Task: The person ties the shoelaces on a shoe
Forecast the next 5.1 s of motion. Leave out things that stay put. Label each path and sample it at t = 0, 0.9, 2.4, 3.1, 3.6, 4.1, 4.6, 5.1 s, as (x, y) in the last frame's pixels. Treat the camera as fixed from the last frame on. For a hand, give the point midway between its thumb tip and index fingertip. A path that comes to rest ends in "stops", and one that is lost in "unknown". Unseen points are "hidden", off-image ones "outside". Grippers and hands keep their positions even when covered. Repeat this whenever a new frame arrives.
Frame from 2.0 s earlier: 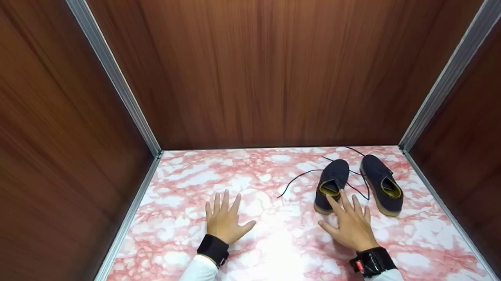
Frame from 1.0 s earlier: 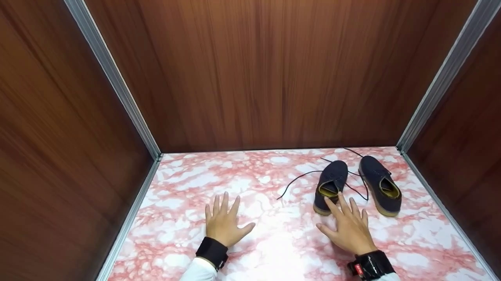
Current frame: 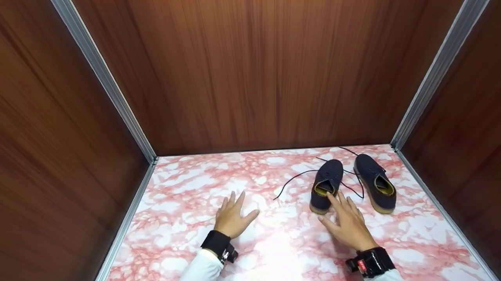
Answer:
navy lace-up shoe with yellow lining: (326, 186) (326, 186) (320, 188) (293, 202) (280, 210) (273, 216) (270, 219) (269, 221)
left hand: (255, 198) (289, 184) (311, 189) (288, 201) (277, 211) (270, 216) (266, 220) (265, 222)
right hand: (327, 202) (341, 185) (334, 187) (308, 199) (294, 205) (287, 211) (284, 214) (284, 218)

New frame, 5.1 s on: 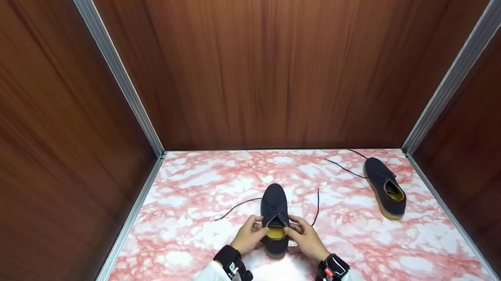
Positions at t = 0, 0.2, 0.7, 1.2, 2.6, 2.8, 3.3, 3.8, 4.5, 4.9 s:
left hand: (271, 222) (270, 221) (268, 215) (272, 207) (266, 210) (265, 209) (265, 207) (270, 190) (286, 195) (284, 191)
right hand: (289, 219) (289, 220) (289, 221) (289, 221) (313, 205) (314, 204) (322, 198) (313, 201) (317, 203) (318, 203)

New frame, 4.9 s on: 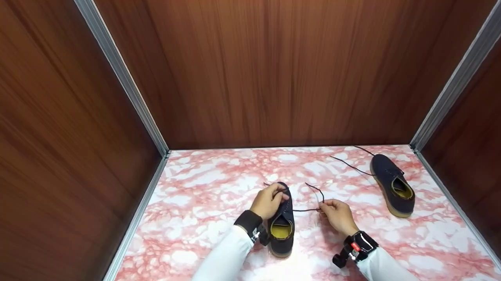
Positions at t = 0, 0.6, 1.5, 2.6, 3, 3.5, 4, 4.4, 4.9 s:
left hand: (289, 190) (296, 182) (284, 189) (296, 200) (295, 199) (292, 197) (291, 193) stops
right hand: (324, 201) (327, 204) (326, 196) (306, 171) (295, 170) (312, 180) (308, 196) (298, 194) (300, 202)

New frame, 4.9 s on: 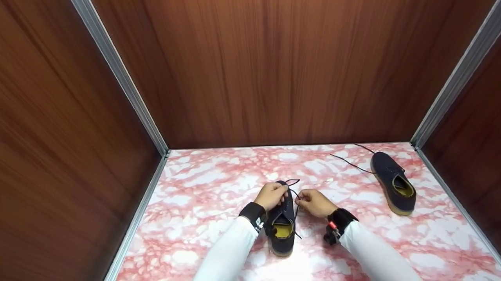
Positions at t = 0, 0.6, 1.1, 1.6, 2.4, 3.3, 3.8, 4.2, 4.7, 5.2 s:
left hand: (291, 189) (287, 184) (286, 188) (283, 190) (284, 188) (282, 189) (281, 191) (279, 196) stops
right hand: (301, 200) (312, 200) (320, 195) (316, 185) (304, 188) (300, 189) (295, 197) (291, 203) (294, 199) (299, 192)

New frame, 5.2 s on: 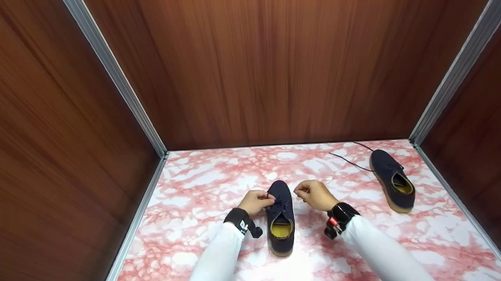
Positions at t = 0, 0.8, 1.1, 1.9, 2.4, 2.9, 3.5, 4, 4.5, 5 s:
left hand: (279, 198) (278, 199) (277, 201) (277, 201) (276, 198) (276, 193) (276, 194) (275, 191) (269, 181) (271, 179)
right hand: (298, 192) (287, 196) (286, 194) (288, 186) (297, 169) (307, 171) (320, 172) (322, 170) (310, 177) (311, 177)

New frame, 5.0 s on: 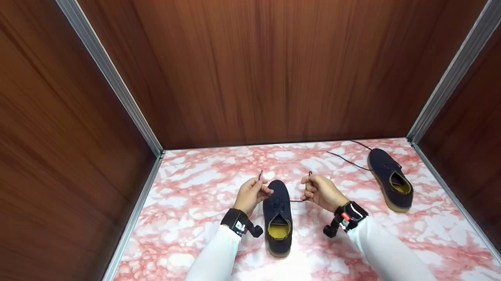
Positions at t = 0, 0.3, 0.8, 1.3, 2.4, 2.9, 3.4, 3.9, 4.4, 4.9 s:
left hand: (268, 179) (269, 180) (267, 180) (267, 180) (262, 181) (258, 185) (256, 190) (253, 190) (250, 189) (259, 198)
right hand: (309, 177) (301, 179) (300, 177) (302, 185) (319, 176) (320, 181) (320, 186) (320, 188) (318, 189) (313, 191)

